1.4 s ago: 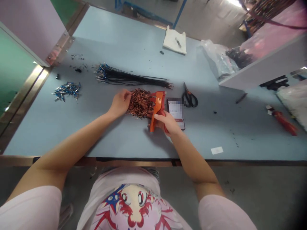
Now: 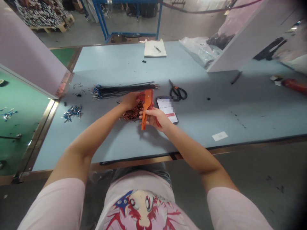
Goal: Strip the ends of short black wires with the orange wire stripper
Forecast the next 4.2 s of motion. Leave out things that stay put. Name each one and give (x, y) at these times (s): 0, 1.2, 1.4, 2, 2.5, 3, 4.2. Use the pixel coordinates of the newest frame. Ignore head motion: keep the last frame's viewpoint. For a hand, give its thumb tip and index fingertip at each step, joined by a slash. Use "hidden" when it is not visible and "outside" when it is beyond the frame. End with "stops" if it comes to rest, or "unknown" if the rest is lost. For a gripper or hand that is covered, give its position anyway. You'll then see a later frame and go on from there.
orange wire stripper: (147, 105) (135, 116) (137, 114) (136, 114) (135, 116) (137, 115) (144, 108)
short black wire: hidden (122, 111) (122, 111) (124, 113) (122, 115) (122, 115) (133, 124)
left hand: (138, 99)/(144, 98) (122, 113)/(123, 114) (119, 112)/(122, 113) (122, 115)/(125, 115) (119, 116)/(121, 119) (120, 116)/(122, 118) (129, 124)/(131, 126)
right hand: (144, 112)/(144, 109) (135, 127)/(134, 123) (135, 125)/(136, 123) (134, 127)/(135, 124) (134, 128)/(135, 128) (133, 128)/(140, 131) (137, 123)/(140, 120)

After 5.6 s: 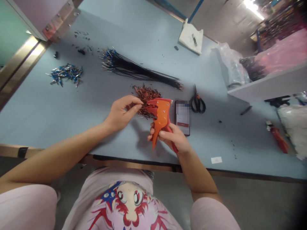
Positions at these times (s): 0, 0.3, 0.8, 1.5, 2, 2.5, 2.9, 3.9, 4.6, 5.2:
orange wire stripper: (162, 115) (163, 115) (163, 116) (162, 117) (161, 117) (163, 117) (164, 117) (162, 117) (163, 118) (137, 135)
short black wire: (144, 105) (145, 107) (146, 107) (145, 107) (144, 109) (144, 110) (144, 108) (143, 110) (144, 109) (132, 94)
left hand: (140, 105)/(142, 105) (142, 109)/(144, 109) (142, 109)/(144, 110) (141, 109)/(143, 110) (142, 110)/(142, 114) (141, 109)/(142, 112) (141, 108)/(142, 111) (140, 110)/(140, 114) (141, 109)/(142, 111) (129, 95)/(129, 97)
right hand: (159, 133)/(154, 126) (159, 133)/(153, 127) (157, 133)/(153, 129) (156, 132)/(155, 132) (156, 130)/(156, 133) (159, 132)/(154, 133) (161, 131)/(155, 132) (157, 129)/(158, 135) (159, 132)/(153, 133) (142, 140)/(143, 128)

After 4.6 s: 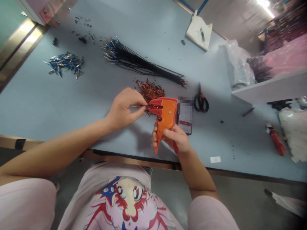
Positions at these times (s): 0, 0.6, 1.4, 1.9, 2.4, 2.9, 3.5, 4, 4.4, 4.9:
orange wire stripper: (167, 115) (139, 131) (145, 130) (145, 130) (145, 130) (145, 130) (148, 117) (159, 114) (164, 113) (165, 114)
short black wire: (148, 105) (136, 88) (151, 121) (149, 118) (126, 75) (144, 106) (135, 79) (140, 91) (145, 102) (147, 102)
left hand: (145, 105)/(145, 107) (133, 89)/(132, 91) (148, 120)/(146, 123) (146, 119)/(145, 122) (124, 79)/(123, 78) (141, 104)/(140, 104) (131, 85)/(128, 82) (138, 94)/(138, 92) (143, 103)/(143, 104) (143, 103)/(145, 105)
right hand: (163, 130)/(155, 131) (143, 137)/(145, 125) (154, 124)/(150, 124) (153, 120)/(150, 121) (172, 109)/(166, 106) (156, 115)/(156, 114) (157, 131)/(153, 124) (154, 122)/(151, 123) (159, 123)/(153, 124) (163, 129)/(153, 126)

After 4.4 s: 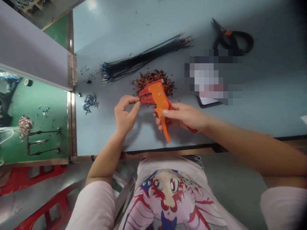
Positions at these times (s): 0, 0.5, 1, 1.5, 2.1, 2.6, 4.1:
orange wire stripper: (160, 100) (159, 101) (160, 102) (161, 101) (165, 93) (162, 101) (160, 106)
short black wire: (141, 100) (140, 100) (140, 100) (140, 101) (135, 99) (151, 106) hidden
left hand: (139, 101)/(140, 102) (137, 103)/(139, 103) (137, 103)/(140, 103) (138, 104)/(139, 103) (133, 100)/(134, 101) (152, 107)/(151, 108) (156, 115)/(159, 114)
right hand: (158, 113)/(156, 115) (158, 118)/(157, 118) (157, 118)/(159, 118) (157, 118)/(160, 121) (161, 109)/(160, 110) (164, 117)/(157, 117) (161, 119)/(164, 124)

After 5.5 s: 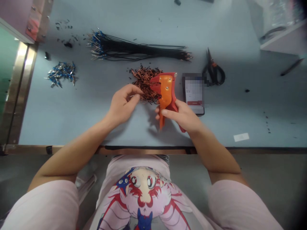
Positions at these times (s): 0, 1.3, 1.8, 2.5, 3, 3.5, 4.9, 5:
orange wire stripper: (166, 94) (164, 101) (164, 101) (177, 89) (186, 84) (174, 92) (166, 99) (166, 99)
left hand: (139, 97)/(142, 96) (138, 97)/(141, 97) (137, 99)/(139, 102) (140, 101)/(139, 105) (138, 103)/(137, 107) (141, 95)/(139, 93) (144, 96)/(143, 98) (144, 97)/(143, 98)
right hand: (159, 111)/(159, 105) (157, 118)/(157, 117) (156, 118)/(164, 126) (162, 108)/(162, 103) (162, 105)/(171, 101) (164, 112)/(162, 105) (160, 125)/(156, 116) (159, 124)/(157, 117)

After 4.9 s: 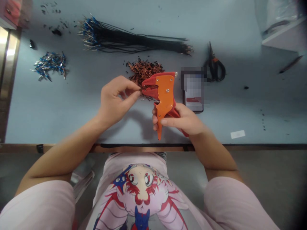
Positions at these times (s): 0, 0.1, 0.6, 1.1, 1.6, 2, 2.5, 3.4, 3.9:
orange wire stripper: (165, 95) (166, 95) (167, 95) (165, 96) (186, 83) (181, 86) (188, 75) (167, 93) (166, 95)
short black wire: (143, 89) (143, 90) (143, 89) (140, 91) (154, 104) (155, 110) hidden hidden hidden
short black wire: hidden hidden hidden hidden hidden hidden (137, 83) (144, 87) (144, 88)
left hand: (141, 91)/(140, 94) (142, 92)/(140, 94) (140, 92)/(141, 93) (136, 93)/(136, 96) (148, 106)/(149, 109) (152, 112)/(150, 114) (139, 82)/(134, 82) (142, 87)/(141, 91) (144, 89)/(142, 92)
right hand: (159, 122)/(155, 113) (158, 122)/(155, 114) (157, 118)/(161, 119) (160, 119)/(159, 115) (157, 111)/(164, 101) (158, 110)/(162, 106) (168, 97)/(173, 88) (161, 116)/(156, 109) (158, 117)/(156, 113)

